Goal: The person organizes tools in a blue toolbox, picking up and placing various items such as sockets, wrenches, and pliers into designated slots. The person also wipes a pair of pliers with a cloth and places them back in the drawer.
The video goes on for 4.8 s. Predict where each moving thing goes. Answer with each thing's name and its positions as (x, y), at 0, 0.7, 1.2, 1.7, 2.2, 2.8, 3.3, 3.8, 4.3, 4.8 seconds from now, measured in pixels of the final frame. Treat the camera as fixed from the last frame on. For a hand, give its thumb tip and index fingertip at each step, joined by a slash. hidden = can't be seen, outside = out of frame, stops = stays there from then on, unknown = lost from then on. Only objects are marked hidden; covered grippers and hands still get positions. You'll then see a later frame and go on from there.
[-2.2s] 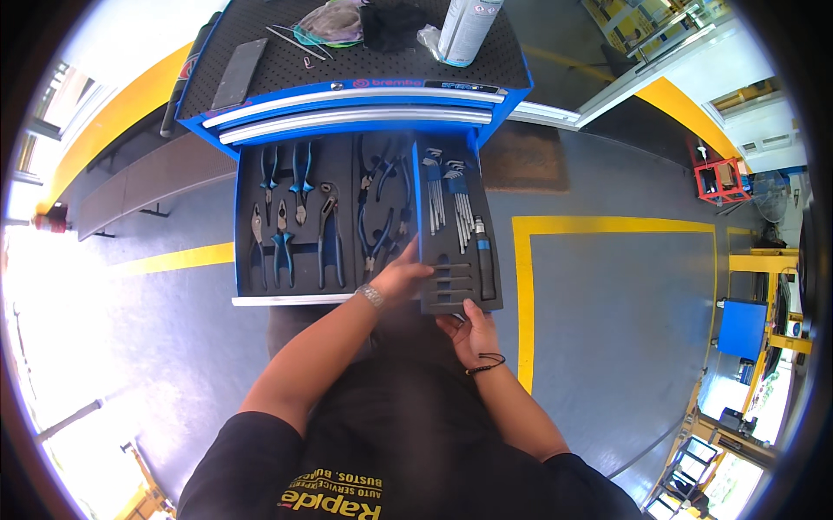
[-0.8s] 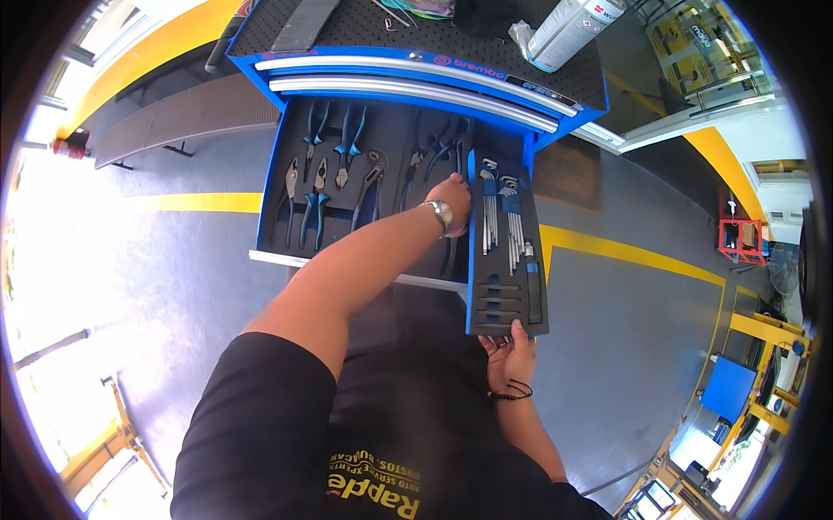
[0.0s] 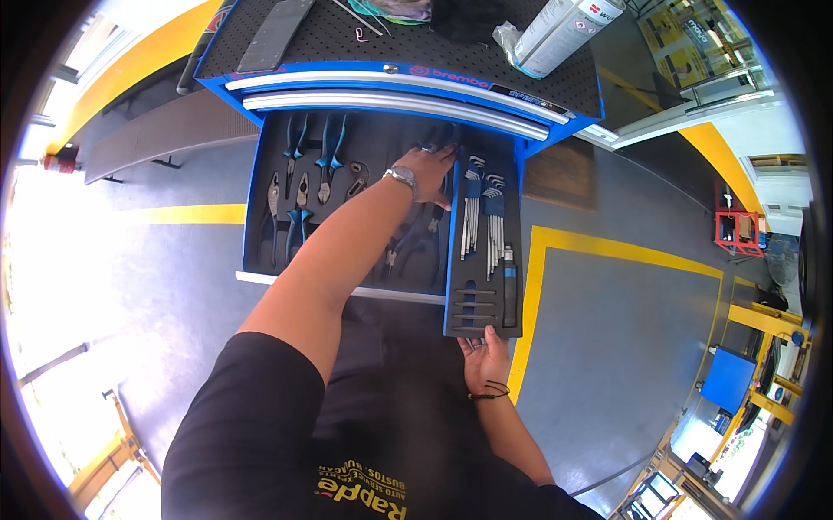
foam tray of hex keys: (484, 237) (483, 246) (473, 246) (480, 235) (476, 222) (479, 213) stops
left hand: (446, 199)/(452, 154) (449, 181)/(462, 154) (438, 181)/(452, 142) (420, 307)/(428, 249) (433, 281)/(425, 239) (436, 288)/(432, 246) (446, 268)/(434, 235) (448, 274)/(441, 240) (441, 287)/(440, 262) (434, 251)/(440, 215)
right hand: (489, 328)/(494, 314) (485, 337)/(494, 316) (470, 331)/(495, 303) (469, 318)/(492, 282) (476, 287)/(495, 278) (483, 287)/(505, 272) (477, 288)/(498, 281) (475, 294)/(511, 273) (446, 279)/(498, 238) (456, 248)/(514, 220)

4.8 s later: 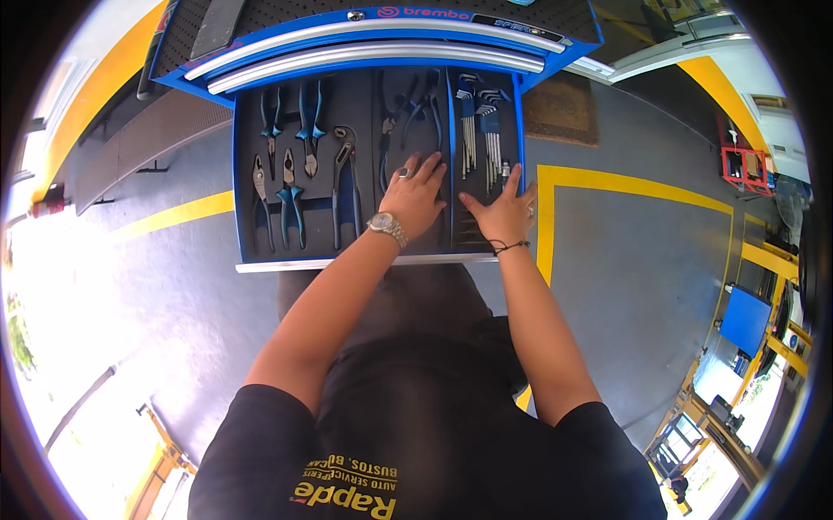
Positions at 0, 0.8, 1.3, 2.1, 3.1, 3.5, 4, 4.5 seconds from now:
left hand: (439, 206)/(440, 166) (439, 191)/(454, 132) (453, 163)/(446, 107) (431, 239)/(442, 198) (442, 248)/(450, 185) (472, 218)/(475, 166) (502, 179)/(504, 143) (495, 208)/(506, 172)
right hand: (462, 199)/(521, 163) (452, 172)/(507, 124) (453, 189)/(498, 133) (461, 235)/(502, 179) (481, 246)/(513, 192) (478, 241)/(512, 196) (489, 241)/(511, 215) (506, 245)/(511, 222)

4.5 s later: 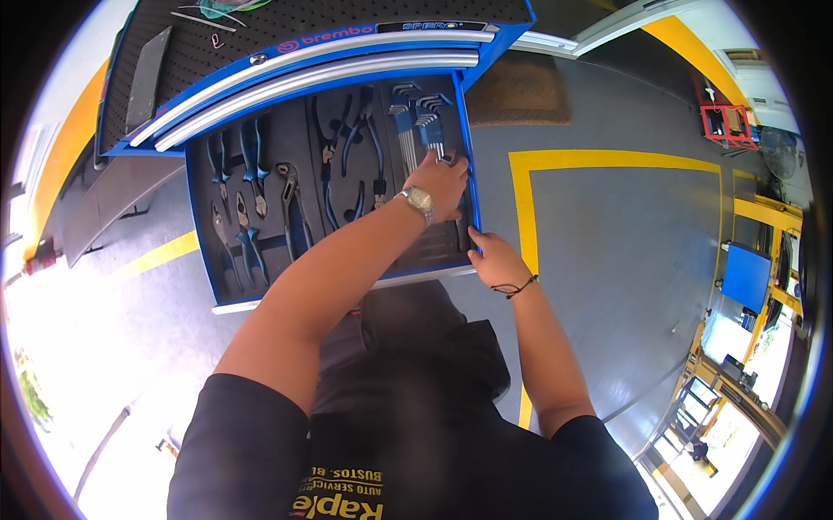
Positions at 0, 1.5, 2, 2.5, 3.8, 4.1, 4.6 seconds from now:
teal and grey long-nose pliers: (220, 177) (220, 177) (220, 177) (220, 177) (220, 177) (220, 177) (227, 150)
left hand: (453, 215)/(461, 175) (358, 272)/(340, 216) (336, 268)/(328, 220) (340, 250)/(328, 187) unknown
right hand: (470, 251)/(474, 225) (469, 253)/(470, 196) (399, 283)/(402, 267) (400, 278)/(402, 266) (401, 275)/(402, 263) (402, 275)/(402, 262) (399, 284)/(401, 272)

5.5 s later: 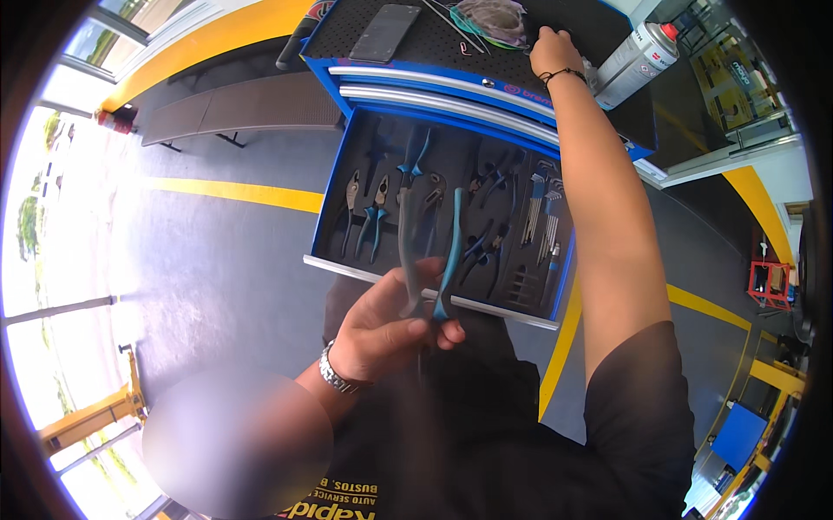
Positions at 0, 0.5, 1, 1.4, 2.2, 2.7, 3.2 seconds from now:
teal and grey long-nose pliers: (428, 296) (418, 277) (492, 299) (525, 331) (496, 310) (466, 270) (492, 312)
black and blue cloth: (554, 22) (566, 121) (501, 273) (522, 306) (548, 357) (476, 234) (586, 277)
left hand: (416, 330)/(432, 258) (424, 305)/(418, 261) (491, 337)/(490, 301) (500, 362)/(507, 331) (487, 354)/(487, 272) (449, 319)/(439, 227) (469, 365)/(487, 245)
right hand: (538, 42)/(545, 38) (614, 148)/(613, 108) (502, 329)/(529, 257) (581, 311)/(573, 285) (623, 367)/(568, 299) (462, 298)/(491, 218) (610, 272)/(611, 232)

